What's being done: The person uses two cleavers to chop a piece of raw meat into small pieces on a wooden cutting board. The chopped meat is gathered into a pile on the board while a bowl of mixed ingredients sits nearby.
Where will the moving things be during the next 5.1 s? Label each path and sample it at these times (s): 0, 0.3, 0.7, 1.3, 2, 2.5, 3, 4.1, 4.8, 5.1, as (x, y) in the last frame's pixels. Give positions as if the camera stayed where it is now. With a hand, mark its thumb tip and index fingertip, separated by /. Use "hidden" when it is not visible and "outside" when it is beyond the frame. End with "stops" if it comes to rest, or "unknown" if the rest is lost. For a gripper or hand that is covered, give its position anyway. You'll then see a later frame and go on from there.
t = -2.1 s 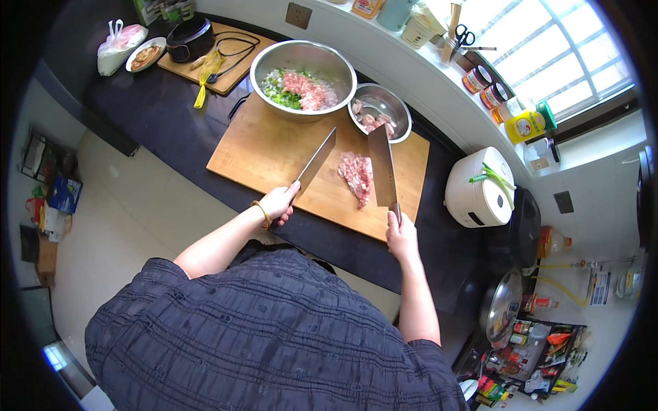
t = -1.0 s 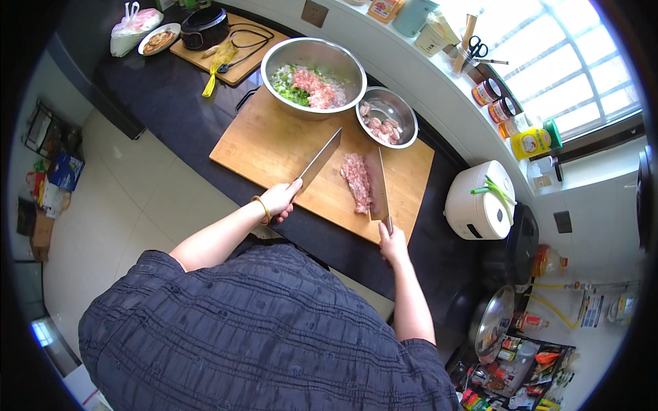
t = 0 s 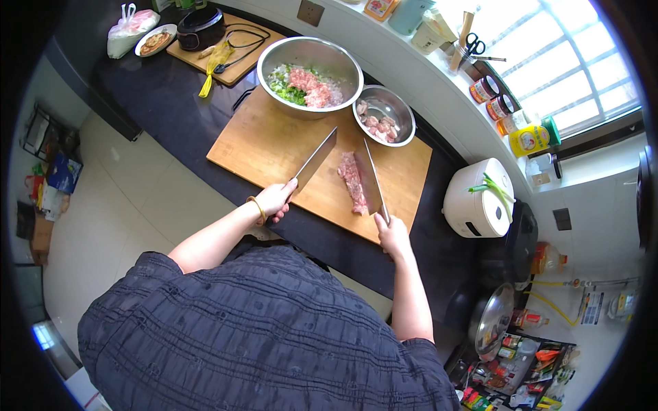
black-handled cleaver: (313, 163) (311, 163) (297, 162) (297, 162) (301, 162) (310, 162) (335, 169) (300, 163) stops
wide wooden-handled cleaver: (370, 183) (368, 180) (351, 225) (377, 186) (389, 186) (380, 195) (377, 194) (363, 173) (370, 178) (362, 177)
pile of chopped raw meat: (353, 182) (353, 182) (353, 182) (355, 165) (361, 179) (361, 179) (363, 180) (333, 182) stops
left hand: (297, 179)/(289, 199) (292, 178)/(285, 199) (276, 176)/(269, 198) (275, 177)/(268, 199) (280, 177)/(273, 199) (290, 176)/(282, 196) (318, 180)/(306, 199) (281, 184)/(272, 205) stops
right hand: (374, 217)/(377, 226) (373, 219)/(379, 224) (372, 255)/(384, 258) (386, 217)/(385, 231) (376, 227)/(380, 231) (377, 232)/(375, 244) (367, 220)/(361, 233) (356, 220)/(358, 220) (362, 222)/(364, 227) (358, 212)/(361, 220)

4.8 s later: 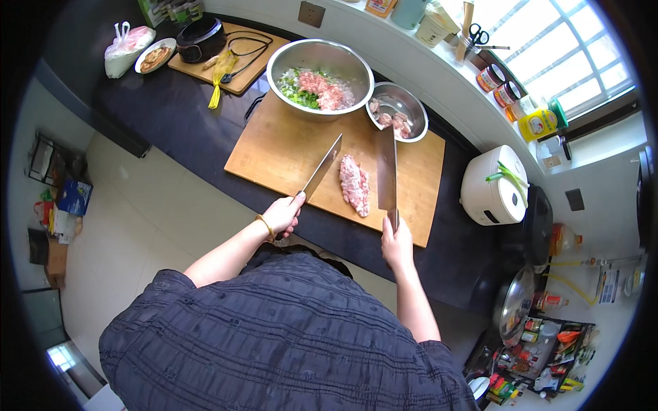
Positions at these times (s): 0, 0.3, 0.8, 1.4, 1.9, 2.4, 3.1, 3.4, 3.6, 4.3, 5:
black-handled cleaver: (320, 172) (320, 172) (321, 172) (315, 173) (315, 176) (304, 170) (302, 169) (292, 167) (294, 167) (307, 169) (304, 169)
wide wooden-handled cleaver: (388, 175) (380, 175) (379, 169) (365, 172) (340, 180) (358, 180) (354, 182) (344, 209) (353, 188) (367, 180) (358, 180)
left hand: (303, 193)/(297, 214) (305, 193)/(298, 214) (305, 195)/(299, 217) (298, 197)/(294, 218) (298, 190)/(301, 214) (289, 191)/(289, 214) (287, 190)/(287, 213) (279, 192)/(280, 214) (280, 192)/(281, 214) (295, 193)/(294, 215) (291, 192)/(291, 215)
right hand: (384, 219)/(386, 223) (379, 210)/(382, 216) (371, 215)/(375, 219) (363, 215)/(368, 220) (347, 225)/(353, 225) (364, 218)/(370, 227) (364, 229)/(372, 230) (367, 244)/(380, 245) (368, 226)/(378, 230) (380, 217)/(390, 221) (374, 220)/(383, 223)

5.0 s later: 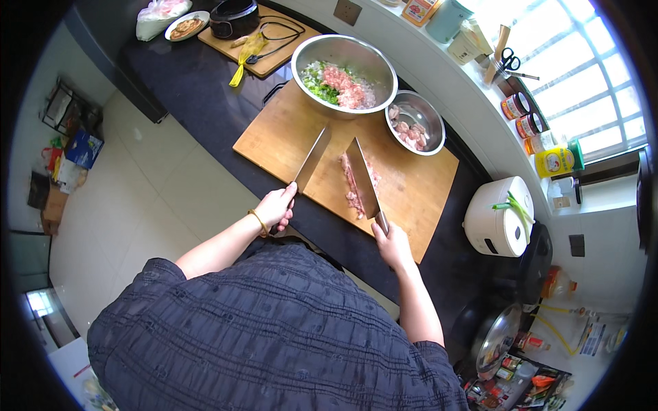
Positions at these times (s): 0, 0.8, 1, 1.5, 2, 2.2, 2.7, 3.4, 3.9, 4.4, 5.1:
black-handled cleaver: (311, 162) (307, 161) (324, 157) (332, 159) (331, 159) (332, 160) (331, 161) (332, 160) (327, 161) (325, 163) (322, 163)
wide wooden-handled cleaver: (364, 183) (380, 179) (401, 169) (381, 189) (402, 182) (408, 173) (379, 181) (386, 163) (369, 180) (372, 178) (361, 184)
left hand: (294, 182)/(290, 205) (291, 181)/(284, 202) (307, 179)/(299, 200) (316, 178)/(308, 198) (316, 178)/(309, 200) (317, 180)/(310, 201) (318, 181)/(311, 203) (318, 181)/(311, 202) (313, 183)/(306, 204) (310, 184)/(304, 206) (307, 183)/(302, 205)
right hand: (372, 226)/(381, 231) (387, 214)/(386, 226) (393, 219)/(392, 223) (376, 233)/(375, 238) (401, 227)/(398, 233) (399, 222)/(397, 224) (390, 214)/(387, 231) (387, 209)/(384, 223) (380, 215)/(376, 235) (372, 216)/(369, 232) (365, 218)/(364, 235)

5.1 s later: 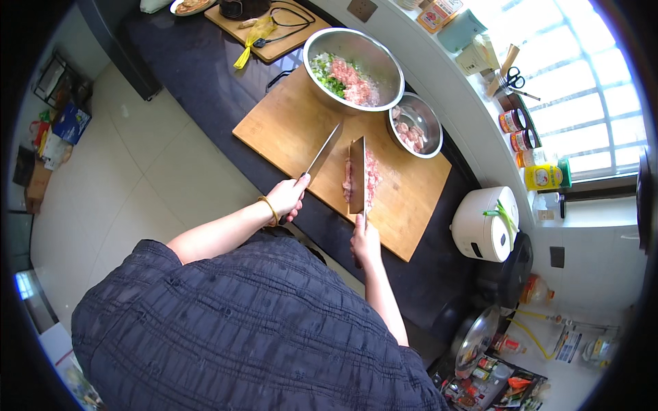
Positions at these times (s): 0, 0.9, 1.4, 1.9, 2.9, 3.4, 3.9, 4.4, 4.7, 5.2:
wide wooden-handled cleaver: (358, 180) (360, 178) (360, 174) (354, 179) (360, 170) (368, 176) (380, 167) (380, 185) (385, 189) (386, 202)
right hand: (360, 213)/(357, 230) (363, 212)/(354, 232) (361, 212)/(352, 231) (357, 213)/(352, 231) (366, 206)/(356, 220) (376, 206)/(369, 223) (383, 204)/(375, 225) (382, 214)/(374, 234) (388, 219)/(380, 238) (390, 230)/(371, 244)

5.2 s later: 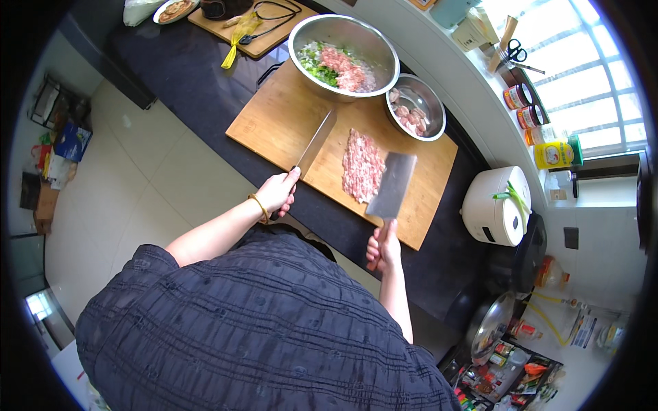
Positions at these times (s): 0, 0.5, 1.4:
wide wooden-handled cleaver: (392, 190) (356, 166) (389, 157)
right hand: (397, 219)/(378, 235) (360, 208)/(367, 218) (390, 196)/(382, 218)

